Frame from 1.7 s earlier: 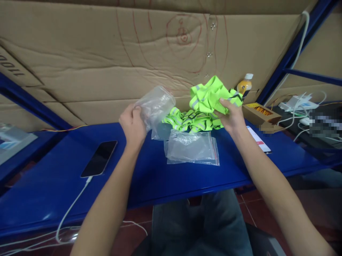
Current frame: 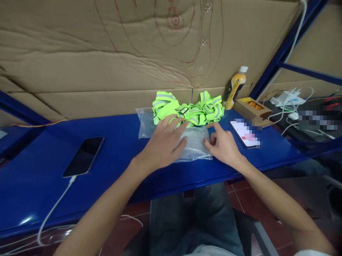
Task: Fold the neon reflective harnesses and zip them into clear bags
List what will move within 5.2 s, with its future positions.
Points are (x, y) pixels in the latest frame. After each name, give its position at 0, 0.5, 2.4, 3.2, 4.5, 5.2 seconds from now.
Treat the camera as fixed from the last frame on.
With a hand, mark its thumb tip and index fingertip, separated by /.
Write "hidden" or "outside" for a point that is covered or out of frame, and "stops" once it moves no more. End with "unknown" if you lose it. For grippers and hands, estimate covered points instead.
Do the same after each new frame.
clear zip bag: (191, 142) (183, 146) hidden hidden hidden hidden
clear zip bag: (146, 123) (146, 123) (132, 120) hidden hidden hidden
stack of clear zip bags: (190, 146) (190, 146) (184, 150) (156, 136) (166, 127) (172, 128)
left hand: (185, 139)/(191, 124) (186, 165)/(186, 142) (122, 126)/(125, 119) (129, 125)/(150, 115) (134, 116)/(134, 119) (150, 117)/(155, 111)
right hand: (204, 139)/(205, 128) (189, 163)/(189, 138) (196, 147)/(197, 140) unknown

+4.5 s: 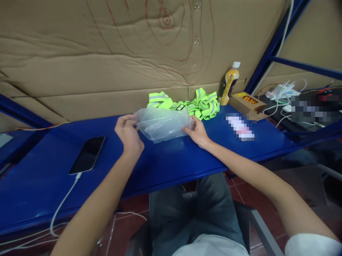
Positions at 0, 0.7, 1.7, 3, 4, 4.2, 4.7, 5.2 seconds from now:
neon reflective harness: (160, 101) (160, 101) (160, 101) (160, 101) (160, 101) (157, 106) (145, 89) (148, 61)
stack of clear zip bags: (164, 124) (168, 125) (168, 129) (180, 142) (178, 145) stops
left hand: (132, 115)/(132, 118) (147, 116)/(152, 110) (159, 124)/(153, 118) (184, 155)/(182, 135) (158, 125)/(156, 125) (157, 118)/(155, 117) (156, 91)/(159, 94) (162, 80)/(163, 74)
right hand: (182, 127)/(186, 121) (178, 130)/(181, 119) (183, 118)/(184, 119) (184, 152)/(183, 133) (179, 123)/(180, 116) (161, 118)/(171, 117) (170, 108)/(163, 100) (162, 76)/(168, 74)

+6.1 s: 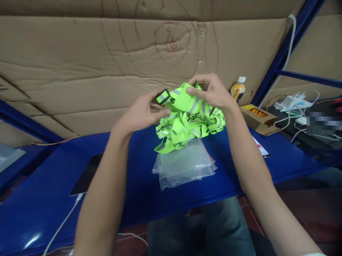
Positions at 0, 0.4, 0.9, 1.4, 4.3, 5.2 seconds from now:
neon reflective harness: (181, 115) (177, 117) (182, 108) (179, 103) (172, 139) (171, 128)
left hand: (175, 113)/(173, 97) (179, 97)/(177, 96) (188, 110)/(179, 81) (174, 97)/(162, 90) unknown
right hand: (183, 92)/(185, 93) (178, 86)/(180, 97) (177, 89)/(183, 87) (173, 82)/(181, 78) (246, 59)/(251, 58) (224, 57)/(226, 54)

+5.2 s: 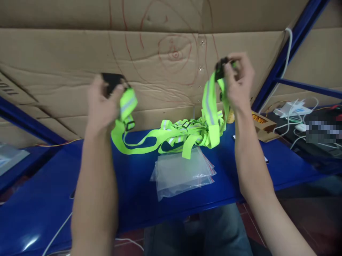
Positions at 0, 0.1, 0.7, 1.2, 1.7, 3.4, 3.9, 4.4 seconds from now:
neon reflective harness: (171, 134) (174, 129) (174, 127) (174, 126) (174, 127) (162, 121) (168, 117) (166, 114)
left hand: (142, 91)/(136, 89) (156, 100)/(150, 96) (172, 108)/(167, 109) (173, 107)/(168, 108) (173, 109)/(169, 110) (157, 89)/(160, 100) (171, 108)/(170, 97) (160, 88)/(162, 103)
right hand: (222, 68)/(225, 64) (197, 83)/(201, 73) (175, 98)/(173, 92) (175, 97)/(172, 91) (176, 98)/(173, 91) (175, 99)/(169, 96) (175, 112)/(178, 105) (184, 99)/(164, 94)

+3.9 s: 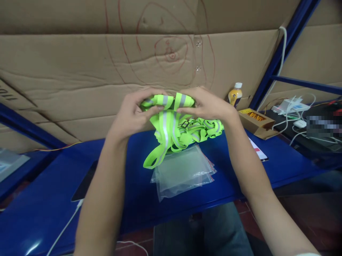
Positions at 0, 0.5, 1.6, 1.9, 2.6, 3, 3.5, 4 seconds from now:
neon reflective harness: (167, 117) (164, 114) (161, 109) (159, 112) (164, 107) (158, 108) (165, 108) (162, 109)
left hand: (169, 109)/(167, 98) (157, 89)/(160, 104) (163, 91)/(170, 100) (165, 104)/(165, 97) (171, 99)/(169, 95) (161, 97)/(162, 92) (171, 107)/(166, 95) (155, 93)/(158, 94)
right hand: (173, 112)/(176, 106) (181, 99)/(162, 95) (178, 99)/(163, 92) (169, 115)/(159, 98) (175, 99)/(167, 91) (169, 113)/(156, 93) (173, 107)/(165, 89) (173, 107)/(155, 95)

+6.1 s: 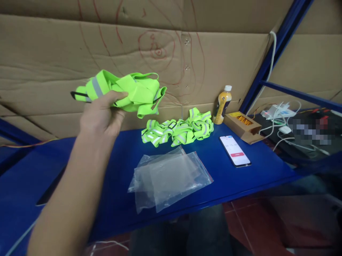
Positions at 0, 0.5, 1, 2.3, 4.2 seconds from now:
neon reflective harness: (123, 92) (132, 95) (149, 100) (149, 104) (155, 108)
left hand: (131, 94)/(111, 80) (141, 101)/(115, 79) (154, 105)/(142, 89) (139, 86)/(148, 97) (149, 92)/(154, 95)

